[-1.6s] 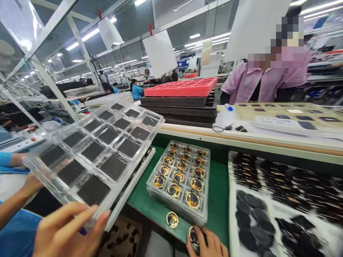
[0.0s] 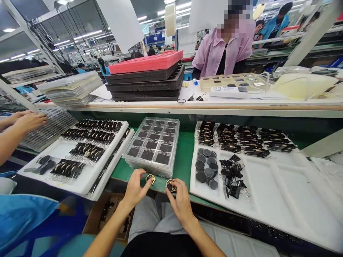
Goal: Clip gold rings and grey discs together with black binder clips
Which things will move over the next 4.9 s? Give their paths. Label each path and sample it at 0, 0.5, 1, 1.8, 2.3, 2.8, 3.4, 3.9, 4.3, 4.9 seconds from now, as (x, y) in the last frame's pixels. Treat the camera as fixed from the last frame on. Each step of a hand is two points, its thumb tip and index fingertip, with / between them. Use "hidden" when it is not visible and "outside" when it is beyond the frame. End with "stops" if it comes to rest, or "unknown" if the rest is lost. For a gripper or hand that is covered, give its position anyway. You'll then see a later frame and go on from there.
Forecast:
gold ring: (171, 186) (181, 167) (173, 123) (173, 126) stops
gold ring: (150, 179) (149, 183) (165, 147) (171, 133) stops
binder-clipped bundle of rings and discs: hidden hidden hidden hidden (84, 160) (81, 152) (129, 180) (120, 206) (115, 215) (121, 207)
left hand: (149, 179)/(146, 174) (149, 187)/(153, 182) (164, 153)/(162, 148) (167, 146)/(170, 138) (99, 158)/(94, 157) (89, 150)/(88, 152) (124, 191)/(125, 190) (113, 218)/(114, 229) (102, 232)/(108, 245) (119, 221)/(116, 235)
right hand: (169, 188)/(171, 183) (178, 171)/(177, 167) (168, 123)/(170, 124) (177, 172)/(173, 160) (155, 198)/(145, 192) (146, 205)/(136, 200) (128, 187)/(129, 182) (118, 210)/(116, 210) (115, 215)/(115, 215) (119, 209)/(118, 211)

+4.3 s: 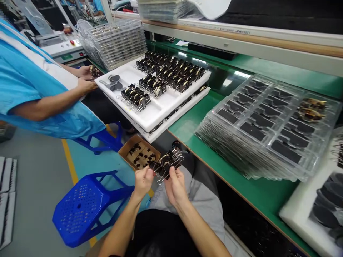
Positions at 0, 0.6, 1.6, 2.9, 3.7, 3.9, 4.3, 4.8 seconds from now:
binder-clipped bundle of rings and discs: (165, 163) (170, 159) (161, 183) (163, 165) hidden hidden hidden hidden
gold ring: hidden hidden hidden hidden (124, 192) (101, 233) (99, 239) (95, 250)
gold ring: hidden hidden hidden hidden (146, 183) (125, 203) (125, 212) (125, 226)
left hand: (150, 168)/(150, 180) (165, 169)/(158, 178) (156, 163)/(154, 175) (141, 145)/(141, 147) (120, 187)/(125, 184) (97, 229)/(105, 217) outside (97, 255)/(102, 236)
right hand: (171, 165)/(167, 164) (173, 161)/(166, 161) (163, 192)/(161, 189) (162, 164)/(161, 167) (140, 181)/(141, 182) (119, 194)/(118, 202) outside (115, 235)/(116, 228)

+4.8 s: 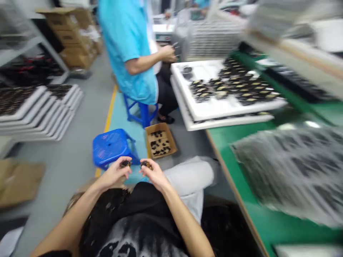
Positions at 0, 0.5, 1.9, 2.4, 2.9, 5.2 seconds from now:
gold ring: (125, 164) (324, 184) outside stops
gold ring: (146, 166) outside outside stops
binder-clipped bundle of rings and discs: hidden hidden (247, 85) (253, 77) (210, 148) (198, 157)
left hand: (130, 165)/(131, 161) (341, 182)/outside (255, 94)/(254, 88) (265, 78)/(258, 77) (202, 154)/(210, 150) (192, 137)/(183, 146)
right hand: (141, 164)/(140, 162) outside unknown

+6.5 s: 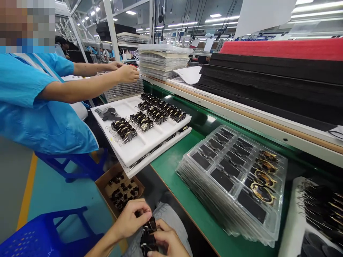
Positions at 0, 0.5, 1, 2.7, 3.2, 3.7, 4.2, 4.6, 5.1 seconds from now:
binder-clipped bundle of rings and discs: (148, 236) (150, 208) (156, 206) (131, 223) hidden hidden hidden hidden hidden
gold ring: hidden hidden hidden hidden outside outside outside (166, 231) (267, 198)
gold ring: hidden hidden hidden hidden outside outside outside outside (300, 196)
left hand: (152, 212)/(150, 218) (127, 182)/(123, 183) (141, 209)/(137, 223) unknown
right hand: outside/(143, 248) (149, 208)/(148, 204) (156, 206)/(157, 200) (132, 232)/(128, 222) outside unknown

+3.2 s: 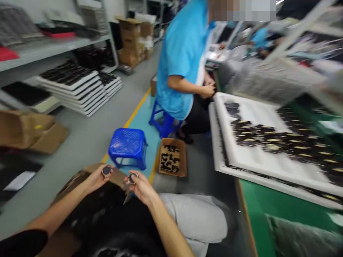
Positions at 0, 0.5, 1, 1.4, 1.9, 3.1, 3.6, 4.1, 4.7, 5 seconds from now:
gold ring: (107, 171) (123, 169) (145, 167) (252, 240) outside outside stops
gold ring: (132, 178) (143, 183) (156, 188) outside hidden outside stops
binder-clipped bundle of rings and discs: (255, 135) (255, 135) (255, 135) (255, 135) (255, 135) (256, 131) (257, 132) (305, 167) (256, 229) (247, 233)
left hand: (110, 167)/(113, 170) (83, 193)/(82, 195) (147, 166)/(152, 162) (268, 250)/(267, 242) outside (261, 140)/(255, 131) (261, 140)/(249, 137) (321, 175)/(300, 167) (262, 227)/(256, 228) (238, 221)/(247, 216)
right hand: (131, 174)/(130, 174) (89, 207)/(83, 200) (163, 185)/(154, 178) outside unknown

